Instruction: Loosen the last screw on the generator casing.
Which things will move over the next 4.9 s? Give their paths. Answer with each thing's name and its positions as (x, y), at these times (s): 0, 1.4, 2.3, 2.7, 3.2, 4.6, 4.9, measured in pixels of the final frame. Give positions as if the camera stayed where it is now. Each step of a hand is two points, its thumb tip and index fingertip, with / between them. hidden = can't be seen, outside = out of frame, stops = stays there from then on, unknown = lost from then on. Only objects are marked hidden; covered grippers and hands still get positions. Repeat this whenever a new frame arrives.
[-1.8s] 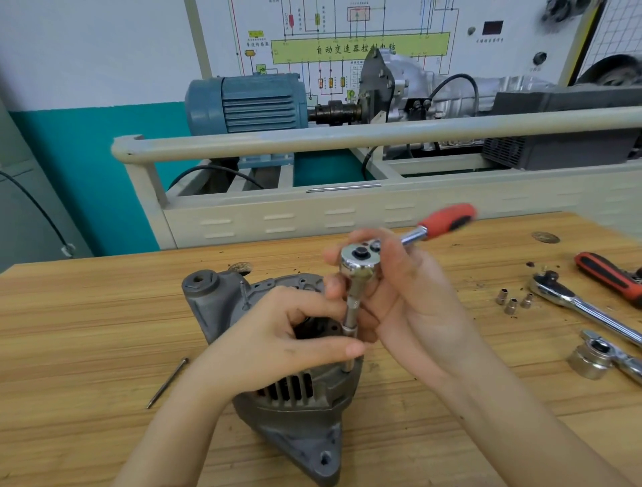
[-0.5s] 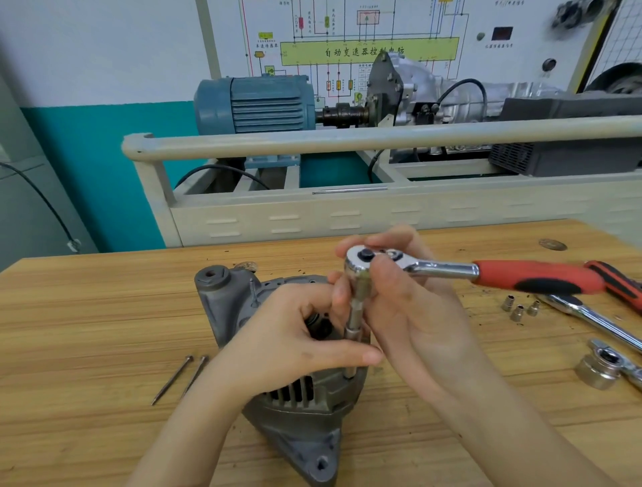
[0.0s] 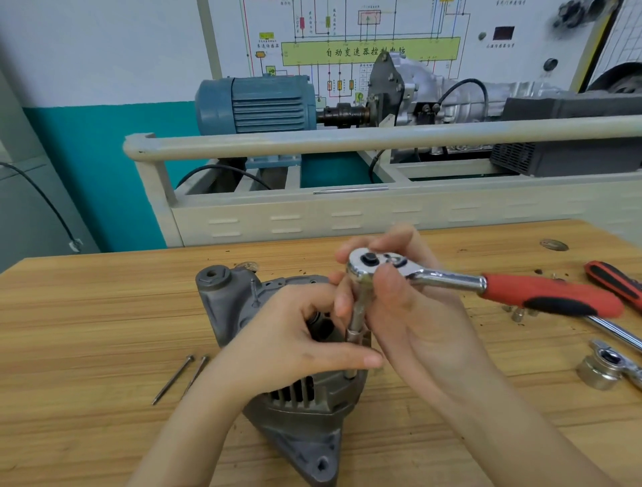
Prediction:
red-handled ratchet with extension and socket: (441, 279) (447, 272) (394, 245) (386, 243) (383, 241) (421, 251) (426, 275)
left hand: (381, 355)/(355, 337) (385, 354)/(359, 333) (374, 351)/(366, 334) (372, 347)/(380, 336) (370, 343)/(346, 332) (375, 345)/(364, 342) (359, 332)/(341, 336)
right hand: (400, 281)/(369, 257) (408, 278)/(372, 256) (415, 245)/(352, 259) (415, 228)/(345, 255) (412, 219)/(346, 258) (445, 224)/(372, 267) (356, 281)/(319, 249)

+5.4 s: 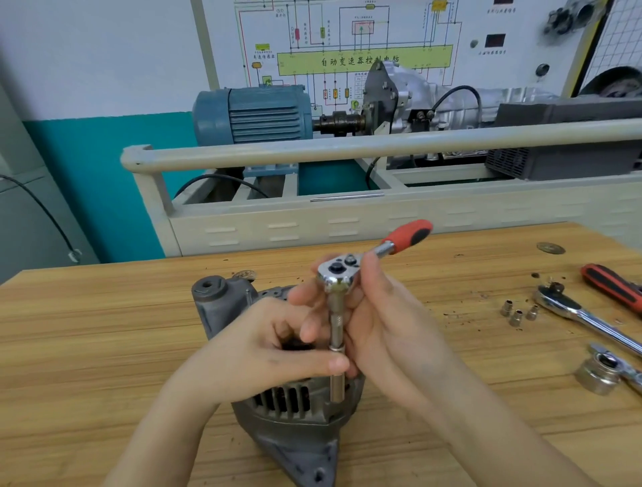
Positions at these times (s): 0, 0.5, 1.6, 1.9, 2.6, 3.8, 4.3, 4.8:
red-handled ratchet with extension and socket: (368, 257) (438, 218) (397, 248) (387, 253) (364, 245) (429, 275) (427, 268) (420, 262)
left hand: (352, 363)/(347, 356) (372, 391)/(375, 380) (364, 389)/(362, 374) (361, 386)/(358, 360) (379, 371)/(366, 367) (380, 380)/(358, 357) (380, 376)/(357, 355) (381, 379)/(350, 364)
right hand: (361, 246)/(303, 271) (429, 211)/(364, 215) (374, 242)/(322, 246) (366, 242)/(313, 248) (375, 236)/(324, 264) (378, 269)/(352, 254) (384, 263)/(358, 253) (386, 258)/(356, 249)

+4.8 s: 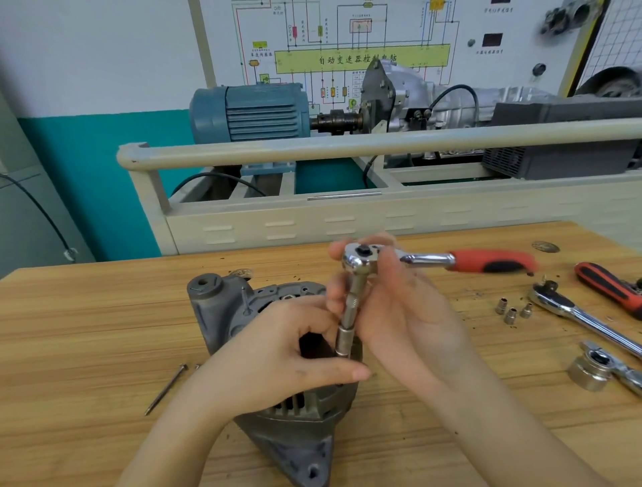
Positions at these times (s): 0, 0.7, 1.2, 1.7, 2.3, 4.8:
red-handled ratchet with extension and socket: (413, 259) (364, 241) (365, 241) (379, 244) (364, 241) (450, 226)
left hand: (375, 375)/(345, 361) (369, 374)/(361, 368) (368, 377)/(363, 354) (374, 383)/(377, 369) (367, 376)/(369, 368) (187, 370)/(178, 368)
right hand: (379, 255)/(349, 246) (367, 233)/(315, 245) (373, 229)/(318, 245) (372, 238)/(317, 249) (373, 228)/(318, 244) (396, 179)/(327, 209)

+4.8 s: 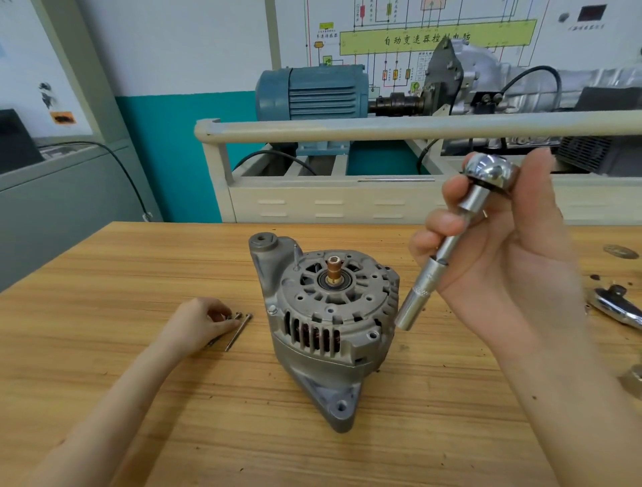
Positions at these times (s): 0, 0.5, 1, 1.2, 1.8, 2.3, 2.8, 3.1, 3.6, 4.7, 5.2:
red-handled ratchet with extension and socket: (490, 181) (484, 182) (474, 204) (447, 226) (420, 238) (399, 230) (392, 229) (423, 257) (424, 242) (406, 279) (400, 247)
left hand: (240, 317)/(232, 314) (228, 232)/(275, 242) (261, 273)/(269, 265) (272, 303)/(279, 279) (323, 290)/(338, 283) (373, 321)/(358, 323) (369, 314)/(360, 324) (380, 311)/(365, 313) (379, 324)/(349, 334) (356, 334)/(346, 306) (368, 335)/(325, 326)
right hand: (445, 139)/(381, 161) (527, 166)/(479, 177) (483, 185)/(430, 188) (417, 212)/(396, 209) (385, 240)/(364, 225) (378, 236)/(343, 231) (382, 224)/(341, 225) (350, 248)/(350, 232) (399, 212)/(343, 234) (339, 255)/(326, 233) (364, 227)/(359, 236)

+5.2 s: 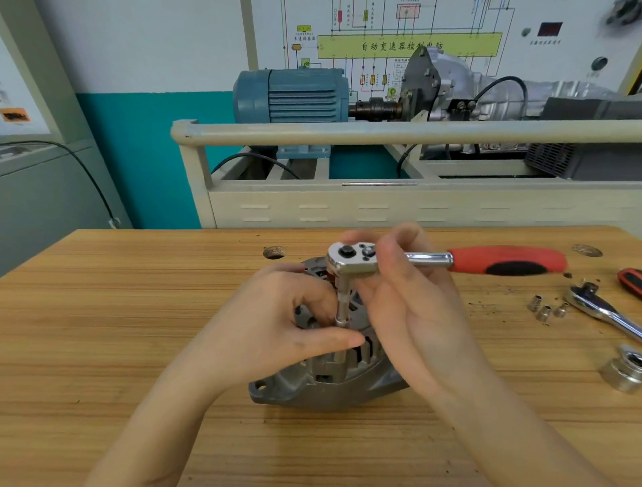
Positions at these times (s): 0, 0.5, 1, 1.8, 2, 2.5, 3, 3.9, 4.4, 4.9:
red-handled ratchet with extension and socket: (416, 258) (397, 247) (380, 249) (396, 245) (394, 244) (386, 242) (370, 234) (374, 237) (373, 238) (385, 238)
left hand: (382, 350)/(335, 342) (370, 342)/(353, 332) (367, 344)/(368, 337) (367, 330)/(353, 334) (370, 331)/(342, 335) (372, 334)/(339, 338) (370, 332)/(352, 346) (370, 337)/(361, 343) (384, 346)/(368, 314) (372, 343)/(369, 316)
right hand: (386, 240)/(376, 249) (392, 222)/(365, 247) (393, 218)/(359, 243) (407, 237)/(368, 237) (381, 230)/(345, 229) (364, 257)/(339, 229) (372, 232)/(334, 226) (381, 232)/(333, 226) (379, 238)/(330, 232) (386, 238)/(335, 236)

